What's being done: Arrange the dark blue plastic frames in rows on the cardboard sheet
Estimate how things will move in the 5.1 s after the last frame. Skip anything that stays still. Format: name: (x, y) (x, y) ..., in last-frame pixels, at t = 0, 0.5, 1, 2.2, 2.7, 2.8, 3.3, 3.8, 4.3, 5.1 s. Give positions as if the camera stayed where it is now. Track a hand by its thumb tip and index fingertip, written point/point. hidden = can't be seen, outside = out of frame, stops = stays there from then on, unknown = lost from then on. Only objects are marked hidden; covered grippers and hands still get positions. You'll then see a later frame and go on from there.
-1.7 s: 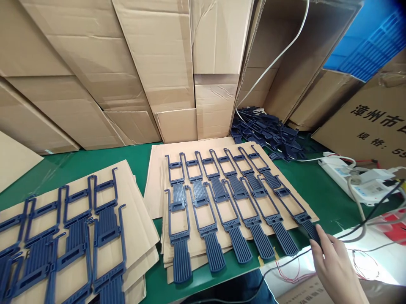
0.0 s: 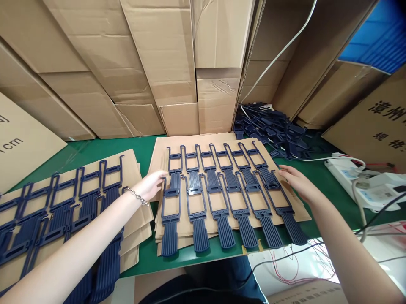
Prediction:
cardboard sheet loaded with dark blue plastic frames: (223, 183) (224, 184) (224, 183) (226, 181) (226, 180) (226, 180) (225, 180) (223, 180) (219, 179) (208, 173)
left hand: (168, 173)/(168, 172) (163, 179)/(160, 174) (157, 190)/(157, 177) (164, 186)/(160, 177) (169, 181)/(164, 178) (170, 181)/(164, 178) (181, 184)/(177, 180) (181, 179)/(177, 178) (177, 178)/(174, 176) (160, 180)/(155, 174)
right hand: (279, 170)/(277, 166) (283, 170)/(281, 168) (282, 171)/(280, 168) (283, 172)/(281, 165) (285, 173)/(282, 164) (285, 172)/(283, 162) (282, 174)/(281, 162) (283, 173)/(282, 161) (278, 171)/(279, 159) (267, 159)/(268, 148)

